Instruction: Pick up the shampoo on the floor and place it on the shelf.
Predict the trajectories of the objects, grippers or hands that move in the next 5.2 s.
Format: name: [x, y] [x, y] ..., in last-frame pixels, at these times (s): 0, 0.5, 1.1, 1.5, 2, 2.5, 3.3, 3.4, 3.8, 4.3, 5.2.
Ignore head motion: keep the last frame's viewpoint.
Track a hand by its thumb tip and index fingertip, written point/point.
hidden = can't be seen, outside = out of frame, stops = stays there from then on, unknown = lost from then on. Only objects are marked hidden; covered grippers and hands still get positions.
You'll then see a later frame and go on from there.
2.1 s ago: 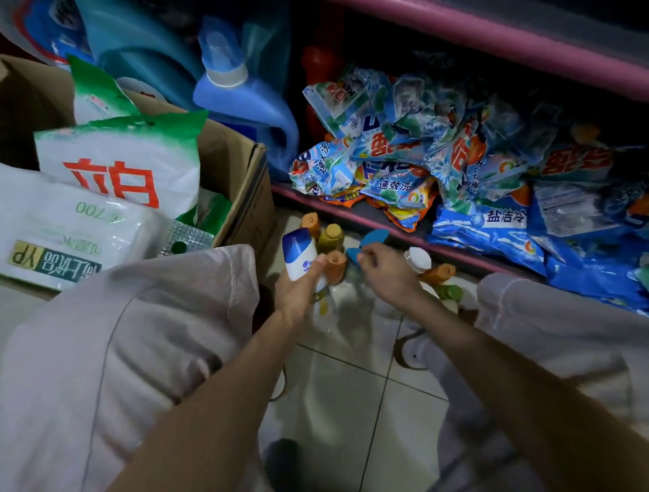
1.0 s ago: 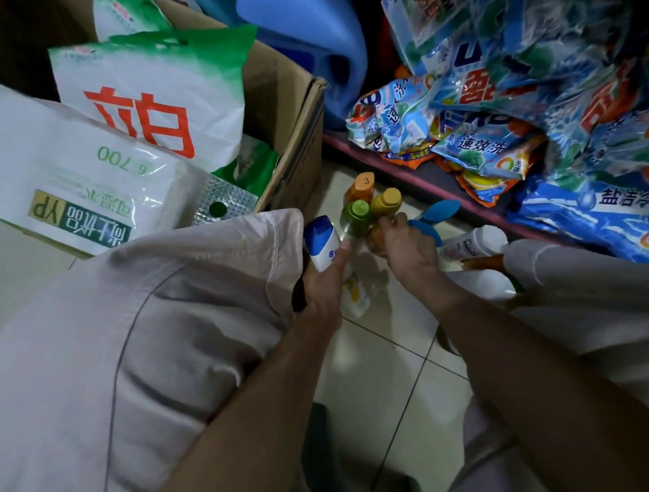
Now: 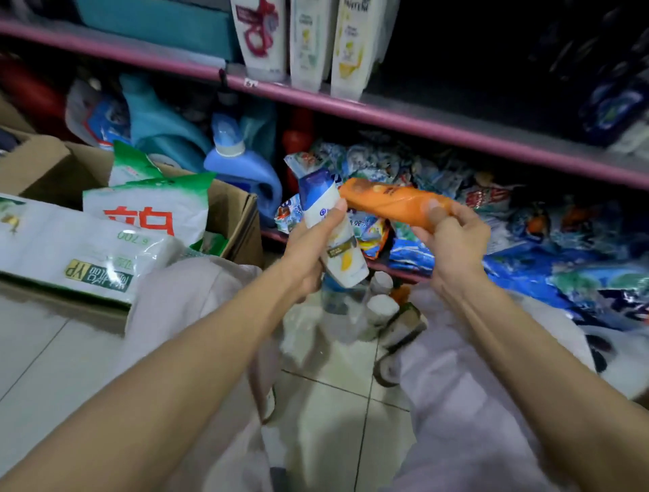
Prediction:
small white shampoo bottle with blue cap: [333, 229] [372, 74] outside outside outside outside outside outside outside outside outside
orange shampoo bottle: [396, 203] [572, 24] [574, 39] outside outside outside outside outside outside outside [542, 50]
left hand: [345, 208]/[345, 209] [387, 50]/[384, 67] outside outside outside outside outside outside outside outside [461, 65]/[473, 60]
right hand: [429, 202]/[436, 201] [581, 81]/[579, 83] [553, 120]/[546, 131] [539, 25]/outside outside outside [413, 1]/outside [415, 2]/outside [412, 1]/outside outside [520, 118]/[550, 95]

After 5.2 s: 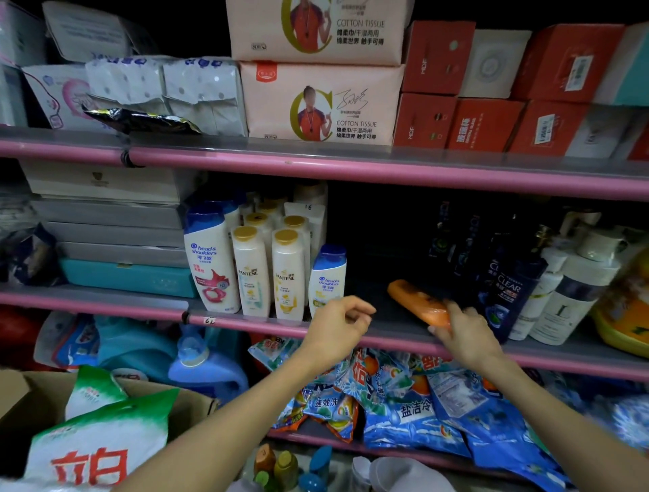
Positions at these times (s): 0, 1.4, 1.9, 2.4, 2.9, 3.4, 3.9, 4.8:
orange shampoo bottle: [421, 304] [397, 345] [399, 307] [382, 283] [367, 290] [369, 287] [375, 252] [368, 236]
left hand: [368, 316]/[376, 309] [378, 377]/[355, 335] [394, 347]/[374, 312] [324, 279]/[359, 235] [324, 279]/[360, 237] [326, 279]/[359, 240] [371, 211]/[381, 194] [361, 215]/[367, 222]
right hand: [431, 324]/[448, 299] [441, 298]/[417, 312] [375, 330]/[386, 308] [371, 302]/[380, 278] [359, 310]/[365, 282] [361, 305]/[367, 279] [370, 269]/[377, 249] [364, 249]/[367, 236]

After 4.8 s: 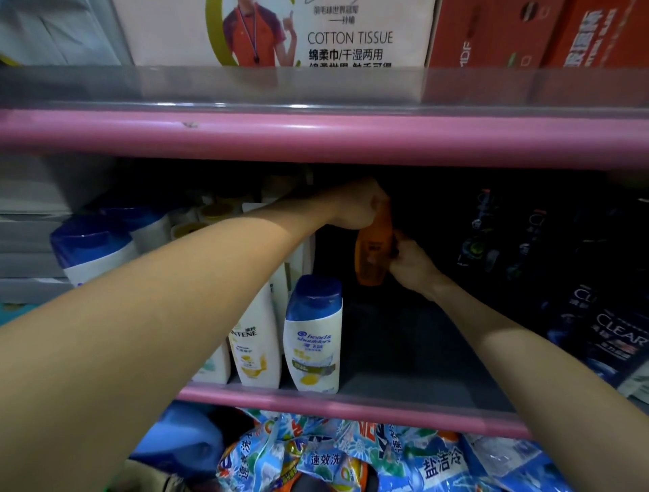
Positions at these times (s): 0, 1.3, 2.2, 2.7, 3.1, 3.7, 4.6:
yellow shampoo bottle: outside outside outside outside outside [397, 478] [510, 357]
left hand: [363, 215]/[372, 224] outside outside outside outside outside outside/[278, 462]
right hand: [369, 259]/[372, 239] outside outside outside outside [461, 459]/[458, 448] [520, 307]/[535, 273]

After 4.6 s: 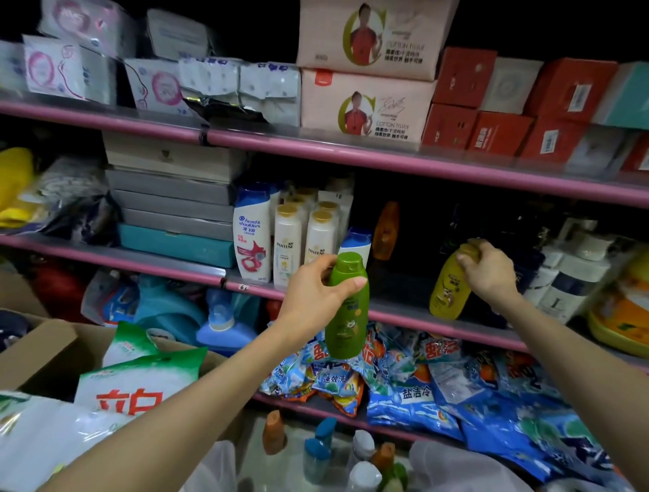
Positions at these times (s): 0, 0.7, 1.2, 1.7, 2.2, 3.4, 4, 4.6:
green shampoo bottle: [347, 306] [373, 308] [388, 278] [396, 236] [387, 241] [386, 237] [390, 233] [390, 233]
left hand: [364, 277]/[355, 261] [384, 268]/[382, 227] [403, 238]/[411, 221] [399, 223]/[403, 209] [376, 220]/[381, 224] [397, 214]/[396, 204] [452, 281]/[449, 256] [432, 300]/[435, 276]
right hand: [458, 252]/[470, 241] [355, 313]/[357, 296] [373, 285]/[384, 272] [378, 248]/[392, 227] [384, 237]/[389, 225] [407, 213]/[412, 208] [468, 243]/[463, 243] [439, 287]/[449, 276]

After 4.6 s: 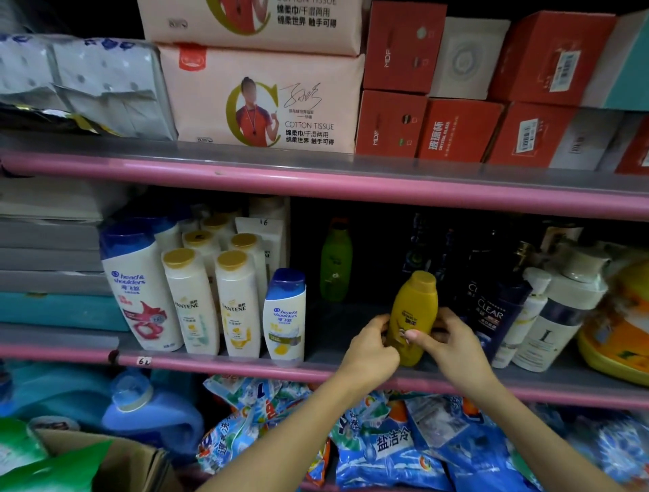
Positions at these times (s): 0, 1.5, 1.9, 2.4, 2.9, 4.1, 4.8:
yellow shampoo bottle: [413, 319] [339, 268] [340, 268] [342, 276] stops
left hand: [396, 353]/[397, 314] [311, 275]/[318, 274] [312, 274]/[321, 274] [325, 301]/[321, 294] [300, 355]/[296, 337] outside outside/[223, 485]
right hand: [404, 331]/[415, 315] [322, 296]/[328, 271] [325, 297]/[334, 270] [342, 322]/[355, 297] [287, 361]/[286, 325] outside/[291, 483] outside

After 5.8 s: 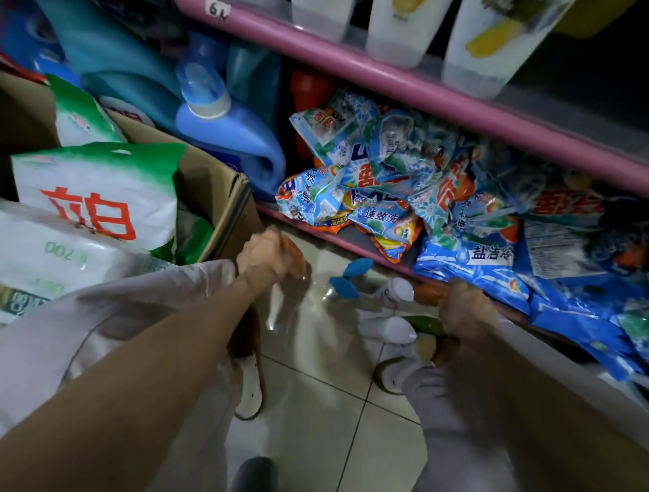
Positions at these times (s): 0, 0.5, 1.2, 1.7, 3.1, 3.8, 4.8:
orange shampoo bottle: [291, 257] [349, 234] hidden hidden outside outside outside
orange shampoo bottle: [431, 294] [531, 305] outside outside outside outside outside
left hand: [298, 260]/[279, 242] [368, 177]/[357, 158] unknown
right hand: [448, 295]/[452, 289] [585, 295]/[583, 296] outside outside [620, 1]/outside [626, 1]/outside outside

